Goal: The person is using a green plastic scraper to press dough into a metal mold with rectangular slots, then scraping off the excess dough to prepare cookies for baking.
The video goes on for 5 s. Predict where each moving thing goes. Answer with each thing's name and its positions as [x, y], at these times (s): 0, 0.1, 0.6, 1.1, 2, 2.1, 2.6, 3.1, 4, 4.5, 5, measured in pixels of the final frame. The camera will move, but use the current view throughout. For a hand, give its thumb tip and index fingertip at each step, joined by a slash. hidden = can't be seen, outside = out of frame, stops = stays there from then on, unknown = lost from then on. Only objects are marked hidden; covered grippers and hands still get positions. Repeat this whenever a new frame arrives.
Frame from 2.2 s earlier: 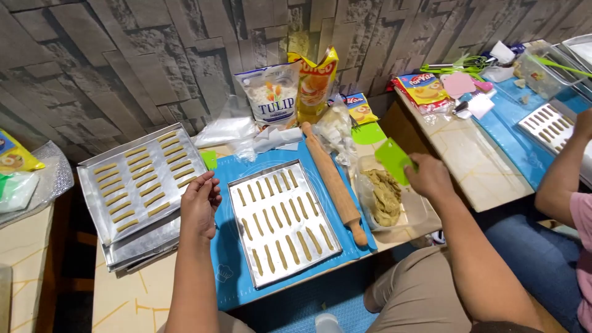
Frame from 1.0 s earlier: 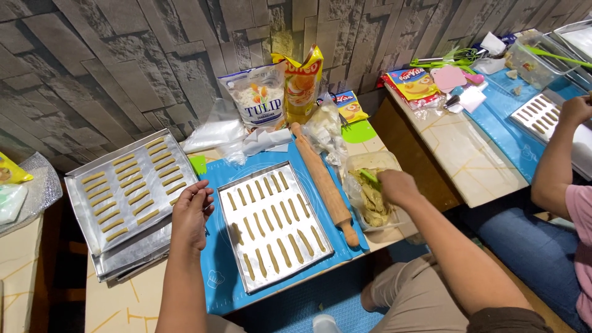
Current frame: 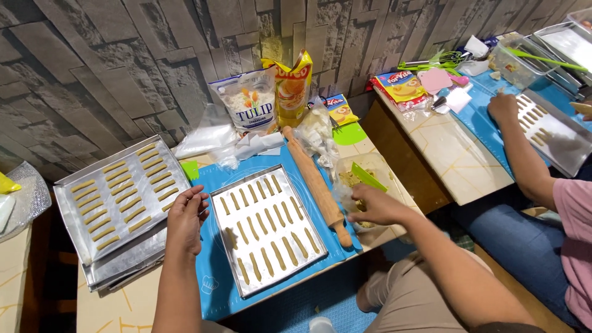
clear piping bag with dough: [344, 194] [343, 196] [398, 154] [257, 199] [291, 178] [296, 174] [304, 180] [309, 176] [318, 178] [322, 174] [375, 158]
left hand: [197, 197]/[201, 187] [203, 197]/[206, 187] [284, 207]/[294, 206] [257, 198]/[266, 193] [275, 196]/[288, 206] [284, 200]/[296, 211] [308, 219]/[308, 225] [314, 227]/[314, 235] [320, 237]/[320, 246] [322, 238]/[321, 248] [312, 240]/[311, 227]
right hand: [349, 220]/[352, 205] [351, 206]/[346, 204] [395, 146]/[372, 156] [262, 256]/[257, 257] [283, 185]/[281, 181] [283, 177]/[284, 175] [280, 183]/[294, 178] [286, 170]/[295, 166] [296, 158]/[303, 157] [298, 155]/[309, 152] [353, 146]/[358, 139]

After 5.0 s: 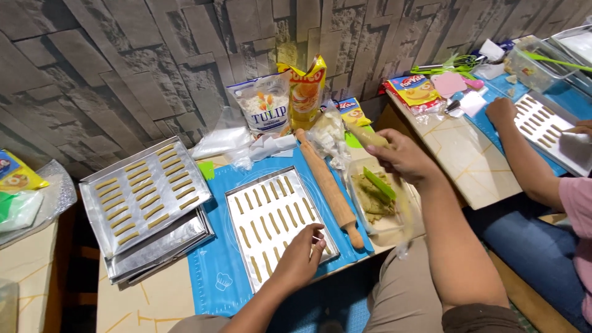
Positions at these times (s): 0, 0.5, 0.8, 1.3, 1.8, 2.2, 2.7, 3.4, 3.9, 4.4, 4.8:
green plastic scraper: [379, 184] [379, 184] [379, 184] [379, 184] [379, 184] [379, 184] [379, 184] [379, 184] [370, 190] [371, 182] [371, 174]
clear piping bag with dough: [388, 162] [458, 180] [398, 145] [394, 141] [412, 156] [401, 138] [413, 154] [396, 140] [396, 135] stops
left hand: [325, 241]/[324, 228] [322, 235]/[324, 232] [318, 234]/[322, 231] [318, 234]/[321, 231] [318, 233]/[322, 231] [318, 233]/[322, 231] [319, 232]/[322, 231] [317, 232]/[321, 230] [255, 202]/[259, 195] [201, 192]/[208, 184] [216, 193]/[221, 187]
right hand: [367, 149]/[372, 142] [400, 179]/[404, 163] [395, 153]/[386, 149] [389, 151]/[381, 147] [426, 153]/[413, 155] [412, 128]/[407, 124] [424, 140]/[418, 135] [387, 143]/[376, 132] [369, 201]/[365, 179] [369, 195]/[373, 182] [382, 171]/[383, 167]

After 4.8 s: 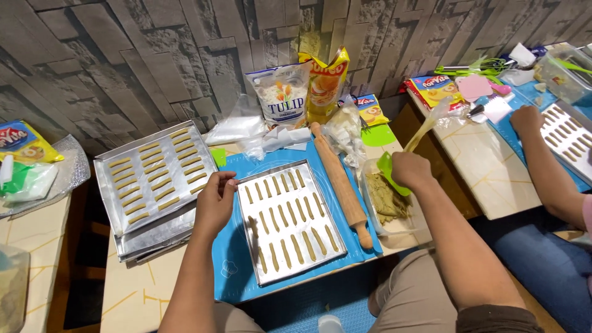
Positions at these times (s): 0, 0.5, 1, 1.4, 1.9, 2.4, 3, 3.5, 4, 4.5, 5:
green plastic scraper: [392, 174] [395, 183] [394, 187] [389, 183] [393, 181] [391, 175] [393, 172] [385, 173] [389, 173] [396, 171] [350, 154]
left hand: [230, 181]/[235, 175] [241, 194]/[236, 191] [238, 191]/[233, 187] [241, 191]/[236, 187] [242, 192]/[239, 186] [238, 190]/[239, 185] [241, 190]/[238, 185] [241, 190]/[237, 186] [242, 190]/[238, 185] [241, 191]/[235, 188] [244, 204]/[237, 198]
right hand: [398, 171]/[399, 168] [391, 177]/[393, 170] [391, 181]/[394, 178] [390, 180]/[389, 164] [397, 176]/[383, 177] [387, 189]/[395, 189] [394, 184]/[390, 188] [391, 187]/[395, 186] [389, 188]/[395, 185] [410, 175]/[398, 157] [362, 157]/[360, 151]

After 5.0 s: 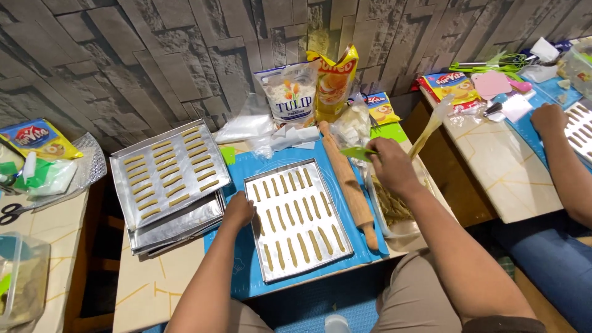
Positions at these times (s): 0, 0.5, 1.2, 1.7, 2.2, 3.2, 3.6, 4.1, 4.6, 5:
green plastic scraper: [357, 154] [329, 149] [306, 179] [304, 184] [303, 185] [301, 186] [303, 186] [304, 193] [301, 192] [298, 196]
metal baking tray with dough strips: [298, 220] [310, 231] [311, 239] stops
left hand: [251, 201]/[244, 195] [258, 217]/[252, 199] [259, 211]/[253, 199] [259, 203]/[253, 197] [259, 203]/[253, 197] [280, 200]/[285, 179] [281, 204]/[293, 185] [280, 209]/[295, 192] [276, 209]/[291, 191] [262, 197]/[272, 183]
right hand: [370, 157]/[368, 150] [334, 149]/[337, 140] [328, 176]/[315, 170] [328, 180]/[311, 174] [326, 182]/[311, 176] [323, 181]/[308, 178] [321, 181]/[306, 178] [317, 186]/[310, 184] [316, 186]/[313, 186] [318, 185]/[307, 182]

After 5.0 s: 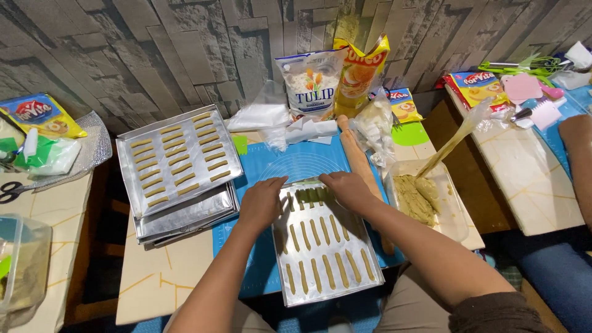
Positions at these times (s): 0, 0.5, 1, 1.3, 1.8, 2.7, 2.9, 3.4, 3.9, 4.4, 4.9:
green plastic scraper: [313, 194] [288, 192] [284, 194] [284, 193] [284, 194] [284, 196] [291, 199] [367, 164] [459, 190] [471, 188] [485, 184]
left hand: [277, 194]/[286, 179] [262, 196]/[275, 184] [258, 196]/[272, 184] [258, 198]/[271, 184] [265, 191]/[274, 185] [270, 189]/[273, 191] [261, 179]/[265, 177] [264, 184]/[266, 180] [272, 189]/[272, 183] stops
right hand: [334, 183]/[322, 180] [308, 185]/[300, 184] [303, 187]/[294, 186] [303, 187]/[293, 185] [304, 187]/[290, 183] [302, 190]/[295, 188] [310, 187]/[298, 183] [387, 168]/[381, 159] [471, 195]/[470, 192] [485, 193]/[490, 189] [495, 192]/[502, 186]

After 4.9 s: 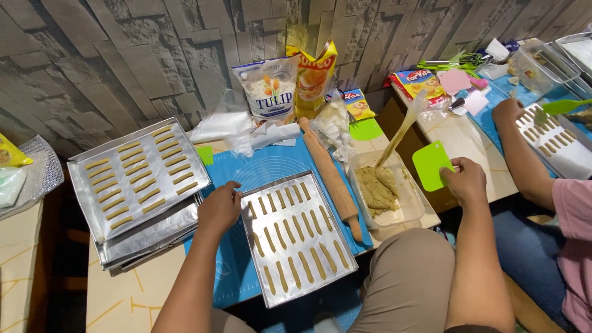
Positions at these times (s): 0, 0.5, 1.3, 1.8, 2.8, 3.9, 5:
green plastic scraper: [433, 166] [333, 157] [306, 166] [296, 181] [293, 192] [292, 196] [293, 205]
metal baking tray with dough strips: [297, 238] [297, 236] [296, 233] [286, 221] stops
left hand: [239, 192]/[239, 187] [239, 195]/[236, 189] [240, 212]/[231, 204] [231, 199]/[229, 201] [278, 195]/[280, 191] [277, 198]/[277, 197] [277, 205]/[280, 205]
right hand: [442, 173]/[447, 167] [347, 161]/[344, 153] [321, 168]/[318, 161] [315, 180]/[304, 173] [317, 188]/[296, 182] [312, 193]/[294, 185] [310, 202]/[299, 195]

